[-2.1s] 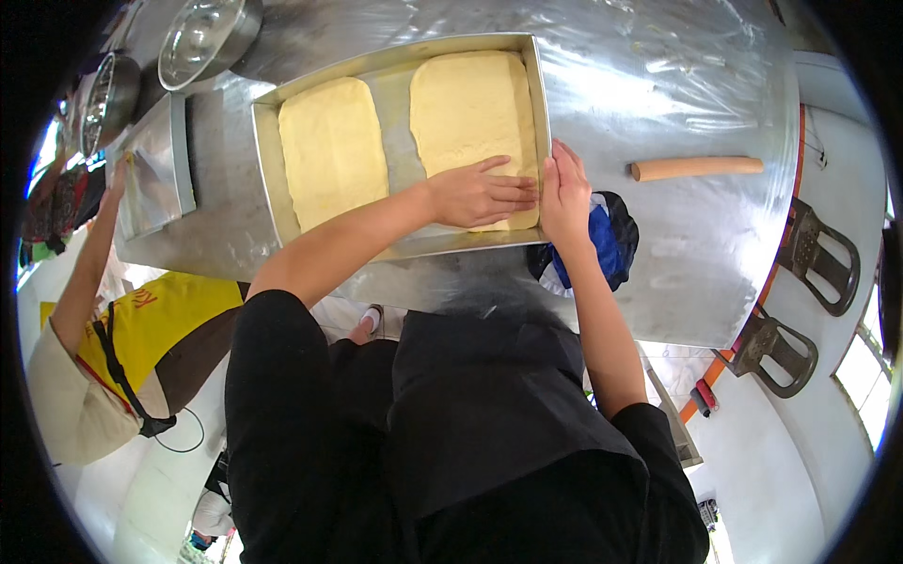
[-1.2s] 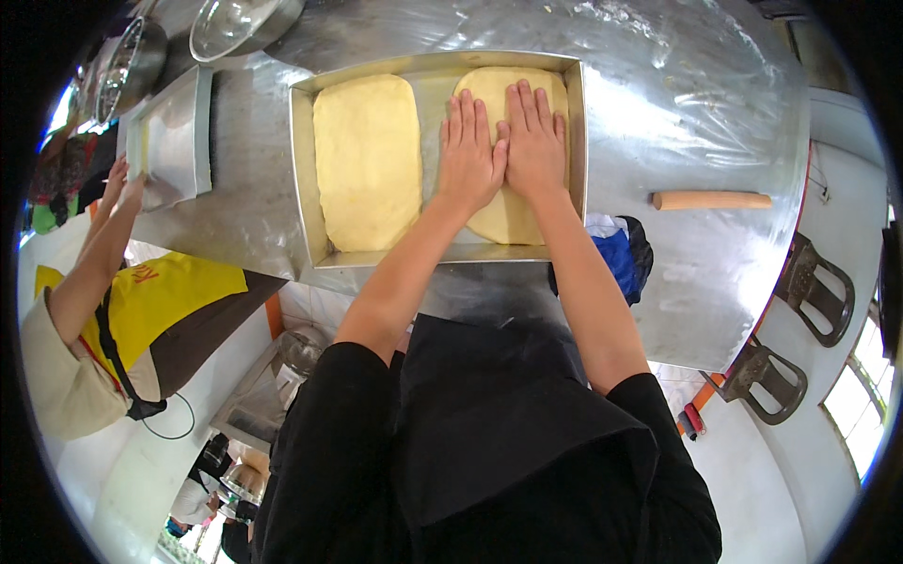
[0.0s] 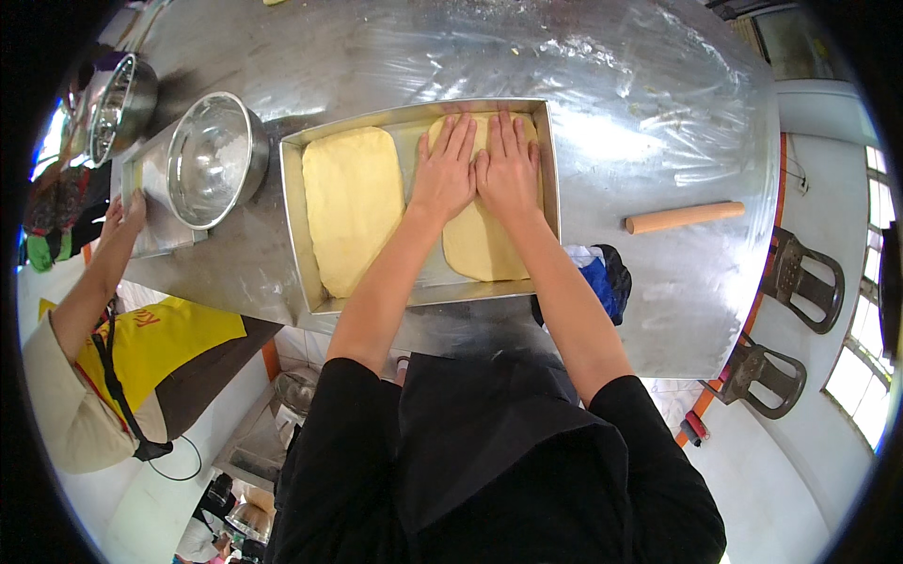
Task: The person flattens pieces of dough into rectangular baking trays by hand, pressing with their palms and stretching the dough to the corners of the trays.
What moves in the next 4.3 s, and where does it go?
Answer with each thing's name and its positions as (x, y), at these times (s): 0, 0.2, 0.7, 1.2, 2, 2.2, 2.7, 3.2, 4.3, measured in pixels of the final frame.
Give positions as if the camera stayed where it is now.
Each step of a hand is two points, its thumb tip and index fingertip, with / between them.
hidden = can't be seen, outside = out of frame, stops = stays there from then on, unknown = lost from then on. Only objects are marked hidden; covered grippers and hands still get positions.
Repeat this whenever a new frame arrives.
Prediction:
left hand: (475, 160)/(472, 122) (474, 163)/(469, 125) (464, 161)/(447, 124) (472, 189)/(461, 145) (474, 168)/(467, 125) (471, 169)/(460, 127) (488, 242)/(469, 181) (470, 273)/(483, 212) (492, 269)/(490, 218)
right hand: (484, 155)/(497, 120) (486, 152)/(503, 119) (484, 150)/(512, 117) (479, 160)/(476, 129) stops

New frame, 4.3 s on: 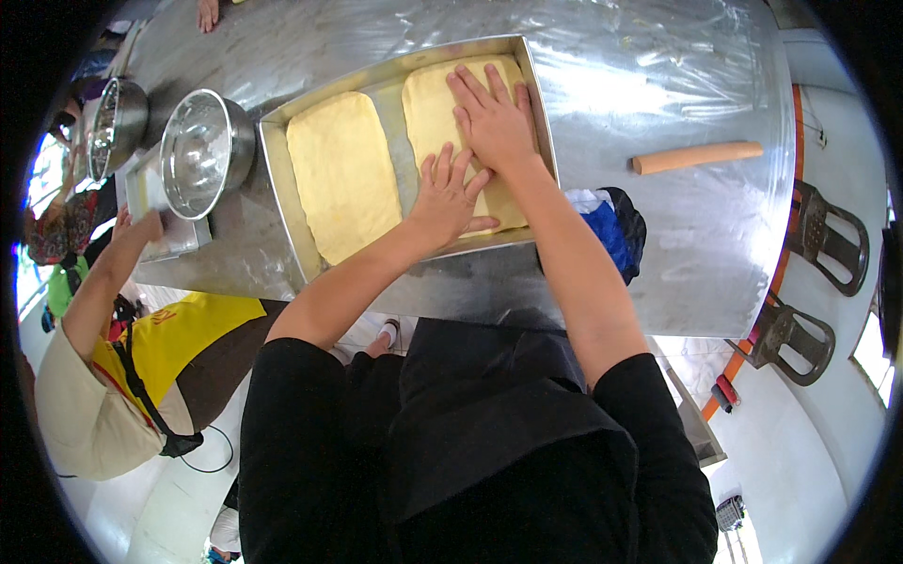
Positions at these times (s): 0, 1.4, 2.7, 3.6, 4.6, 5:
left hand: (495, 223)/(487, 170) (505, 222)/(511, 151) (504, 221)/(531, 201) (502, 210)/(531, 179) (508, 208)/(543, 176) (512, 181)/(536, 146)
right hand: (461, 108)/(453, 74) (542, 234)/(544, 235) (570, 196)/(561, 163) (566, 178)/(553, 168) stops

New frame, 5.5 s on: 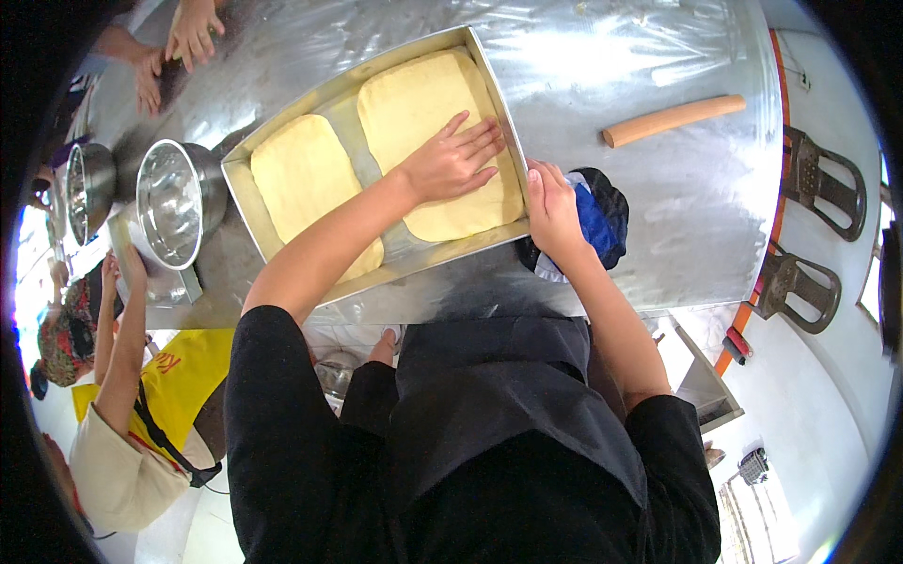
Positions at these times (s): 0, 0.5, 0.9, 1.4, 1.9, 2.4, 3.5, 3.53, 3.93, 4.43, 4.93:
left hand: (487, 168)/(505, 139) (487, 180)/(508, 149) (494, 193)/(511, 162) (491, 207)/(511, 183) (492, 201)/(509, 171) (495, 218)/(521, 199) (491, 217)/(515, 198) (489, 216)/(513, 195) (501, 204)/(496, 158) (519, 196)/(473, 102) (518, 207)/(482, 109)
right hand: (534, 172)/(521, 162) (535, 173)/(523, 163) (534, 170)/(522, 160) (521, 180)/(511, 142) (523, 176)/(510, 140) (536, 172)/(531, 130) (531, 172)/(528, 133) (532, 173)/(528, 134) (533, 173)/(528, 144) stops

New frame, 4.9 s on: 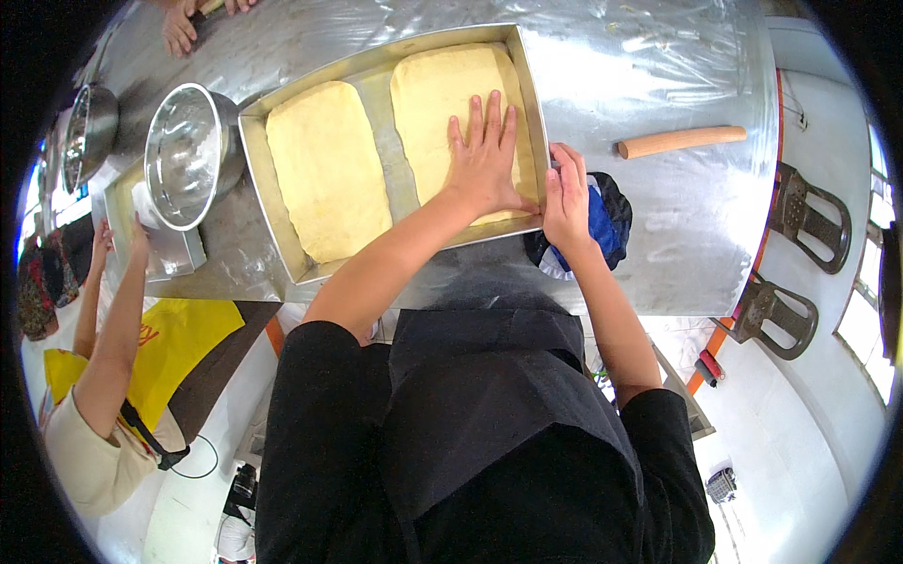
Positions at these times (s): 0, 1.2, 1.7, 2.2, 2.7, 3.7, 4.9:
left hand: (530, 205)/(510, 109) (507, 122)/(510, 86) (512, 111)/(510, 71) (507, 96)/(502, 57) (511, 82)/(499, 46) (502, 79)/(499, 46) (503, 78)/(504, 45)

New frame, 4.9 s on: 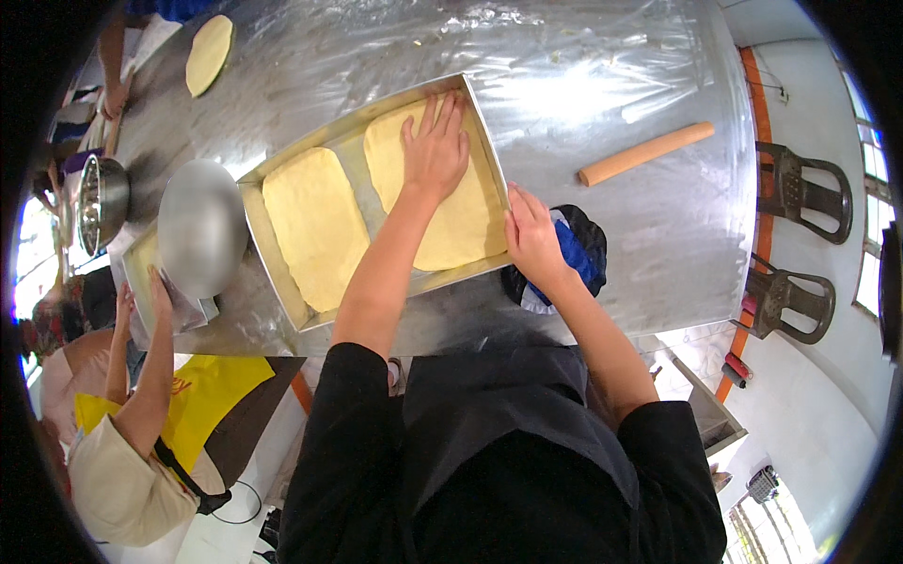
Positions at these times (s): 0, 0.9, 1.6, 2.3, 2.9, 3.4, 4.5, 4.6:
left hand: (462, 131)/(457, 99) (466, 135)/(455, 98) (472, 134)/(461, 98) (471, 130)/(458, 99) (479, 152)/(465, 114) (447, 146)/(419, 109) (414, 146)/(392, 116) (409, 146)/(388, 117)
right hand: (507, 215)/(509, 190) (507, 215)/(508, 189) (507, 214)/(509, 190) (509, 211)/(510, 186) (508, 211)/(509, 187) (515, 204)/(518, 173) (417, 139)/(399, 108) (414, 141)/(398, 113)

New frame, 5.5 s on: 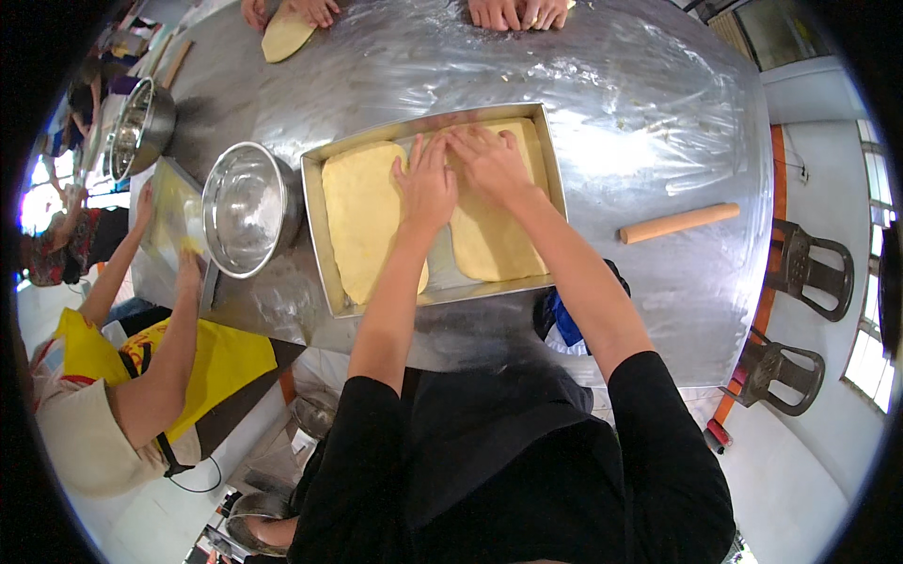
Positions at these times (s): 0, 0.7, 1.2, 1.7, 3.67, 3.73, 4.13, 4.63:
flat rectangular piece of yellow dough: (495, 199) (494, 195) (490, 188) (490, 189) (479, 179) stops
left hand: (444, 171)/(437, 138) (434, 160)/(424, 133) (435, 158)/(424, 127) (447, 214)/(437, 179) (433, 204)/(419, 175) (430, 207)/(418, 180) (440, 222)/(431, 202) (439, 237)/(434, 224)
right hand: (463, 169)/(450, 137) (447, 166)/(437, 132) (455, 158)/(445, 122) (461, 203)/(455, 165) (464, 210)/(453, 172) (460, 214)/(449, 177) (454, 227)/(441, 192) (466, 241)/(452, 214)

